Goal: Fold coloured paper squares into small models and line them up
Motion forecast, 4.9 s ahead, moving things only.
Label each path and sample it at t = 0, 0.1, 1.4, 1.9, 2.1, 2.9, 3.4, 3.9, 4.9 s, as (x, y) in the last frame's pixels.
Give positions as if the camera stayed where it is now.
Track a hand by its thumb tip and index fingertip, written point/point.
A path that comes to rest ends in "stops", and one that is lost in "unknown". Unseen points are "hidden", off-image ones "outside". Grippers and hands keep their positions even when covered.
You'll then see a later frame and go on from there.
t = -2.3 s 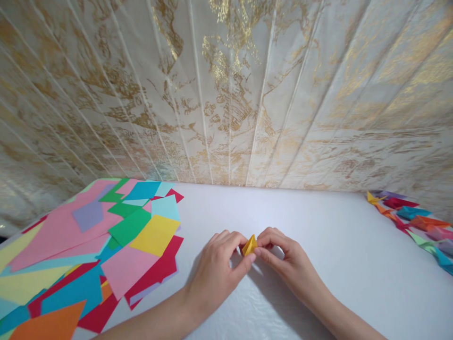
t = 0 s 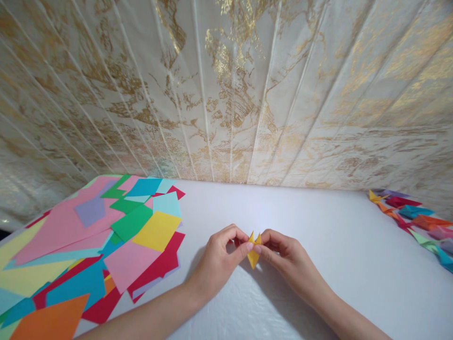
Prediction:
yellow origami crane: (253, 250) (255, 250) (260, 250) (255, 247) (257, 250) (263, 260) (261, 247) (261, 250) (265, 246)
left hand: (252, 243)/(250, 250) (252, 244)/(251, 249) (259, 247)/(255, 256) (250, 245)/(246, 253) (253, 244)/(249, 252) (258, 257)/(255, 265) (260, 250)/(254, 256) (255, 243)/(254, 246) (255, 243)/(254, 252)
right hand: (252, 246)/(257, 254) (254, 245)/(257, 254) (256, 242)/(261, 256) (256, 244)/(259, 256) (255, 245)/(262, 259) (262, 237)/(265, 252) (259, 239)/(263, 249) (258, 241)/(260, 248) (261, 245)/(253, 250)

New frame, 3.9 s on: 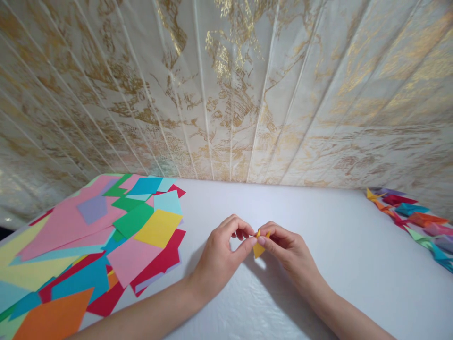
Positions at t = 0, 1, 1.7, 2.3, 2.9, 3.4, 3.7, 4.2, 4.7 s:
left hand: (254, 238)/(253, 241) (254, 238)/(253, 247) (258, 243)/(256, 249) (254, 240)/(253, 248) (254, 246)/(254, 248) (250, 234)/(249, 240) (255, 237)/(247, 246) (250, 233)/(243, 245) (256, 242)/(249, 244)
right hand: (257, 236)/(259, 244) (260, 240)/(252, 245) (262, 241)/(256, 246) (258, 236)/(259, 245) (259, 232)/(263, 243) (259, 234)/(256, 227) (261, 234)/(265, 231) (256, 240)/(257, 242) (256, 239)/(264, 237)

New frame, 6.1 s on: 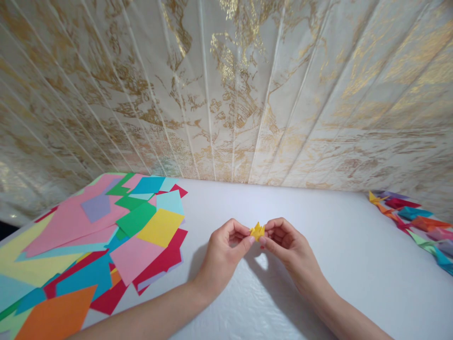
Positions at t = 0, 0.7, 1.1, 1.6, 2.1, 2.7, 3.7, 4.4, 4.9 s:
yellow origami crane: (258, 231) (256, 241) (255, 244) (263, 242) (258, 243) (258, 239) (255, 246) (255, 254) (252, 251)
left hand: (255, 237)/(248, 238) (258, 247)/(255, 239) (260, 249)/(252, 259) (263, 245)/(264, 255) (262, 252)/(255, 264) (263, 249)/(259, 255) (260, 252)/(251, 262) (250, 256)/(252, 262) (249, 258)/(251, 261)

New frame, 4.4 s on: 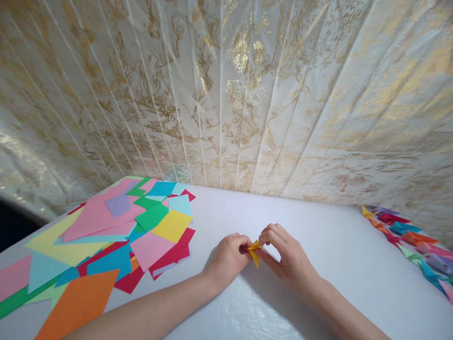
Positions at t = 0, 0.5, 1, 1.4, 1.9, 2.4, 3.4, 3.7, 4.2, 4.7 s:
yellow origami crane: (254, 251) (252, 249) (374, 274) outside outside hidden hidden hidden hidden hidden
green paper square: (152, 217) (152, 217) (152, 217) (152, 217) (152, 217) (152, 217) (151, 219) (151, 220) (139, 187) (239, 234)
pale blue paper square: (180, 205) (180, 205) (180, 205) (180, 205) (180, 205) (180, 205) (180, 205) (180, 205) (149, 204) (149, 211)
left hand: (250, 255)/(252, 259) (249, 256)/(250, 258) (233, 270)/(241, 266) (229, 274)/(234, 270) (230, 276)/(232, 268) (210, 286)/(226, 268) unknown
right hand: (258, 245)/(260, 249) (255, 247)/(253, 253) (375, 271)/(373, 277) outside outside (327, 294)/(309, 280) (245, 261)/(228, 262) (246, 263)/(228, 264) (246, 264)/(228, 265) (254, 253)/(240, 239)

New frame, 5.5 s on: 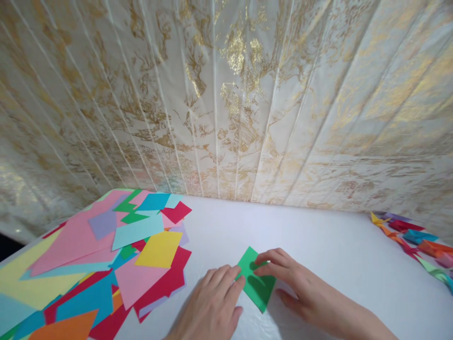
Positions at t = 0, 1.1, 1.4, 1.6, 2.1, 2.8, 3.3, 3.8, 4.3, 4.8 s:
green paper square: (255, 279) (254, 273) (252, 270) (250, 271) (251, 270) (251, 269) (255, 269) (255, 271) (258, 276) (255, 288)
left hand: (236, 305)/(247, 280) (237, 291)/(245, 285) (231, 297)/(247, 283) (232, 301)/(248, 284) (235, 300)/(248, 284) (257, 318)/(254, 283) (259, 316)/(252, 282) (244, 308)/(235, 284) (239, 324)/(259, 274) outside/(254, 293)
right hand: (279, 286)/(254, 280) (263, 270)/(266, 279) (259, 264)/(258, 263) (260, 263)/(257, 262) (256, 259)/(257, 263) (256, 260)/(254, 263) (263, 275)/(254, 263) (279, 269)/(268, 261) (273, 278)/(267, 286) (271, 303)/(261, 303)

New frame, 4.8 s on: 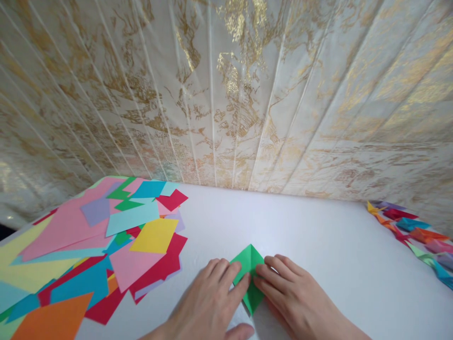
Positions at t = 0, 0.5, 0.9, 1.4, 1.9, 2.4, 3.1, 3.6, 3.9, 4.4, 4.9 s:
green paper square: (250, 274) (250, 261) (251, 265) (252, 266) (252, 266) (252, 265) (248, 261) (248, 259) (249, 261) (249, 260) (246, 270)
left hand: (253, 329)/(249, 279) (233, 302)/(248, 268) (234, 299)/(251, 276) (238, 296)/(251, 270) (246, 299)/(248, 270) (259, 322)/(255, 280) (251, 319)/(244, 276) (262, 335)/(248, 278) (254, 323)/(240, 280) (242, 316)/(233, 281) (225, 299)/(239, 247)
right hand: (265, 287)/(255, 288) (265, 263)/(259, 256) (266, 261)/(260, 263) (271, 265)/(262, 272) (270, 263)/(257, 265) (270, 264)/(258, 267) (252, 267)/(248, 262) (259, 264)/(250, 254) (275, 262)/(261, 247) (270, 255)/(256, 249) (264, 264)/(249, 256)

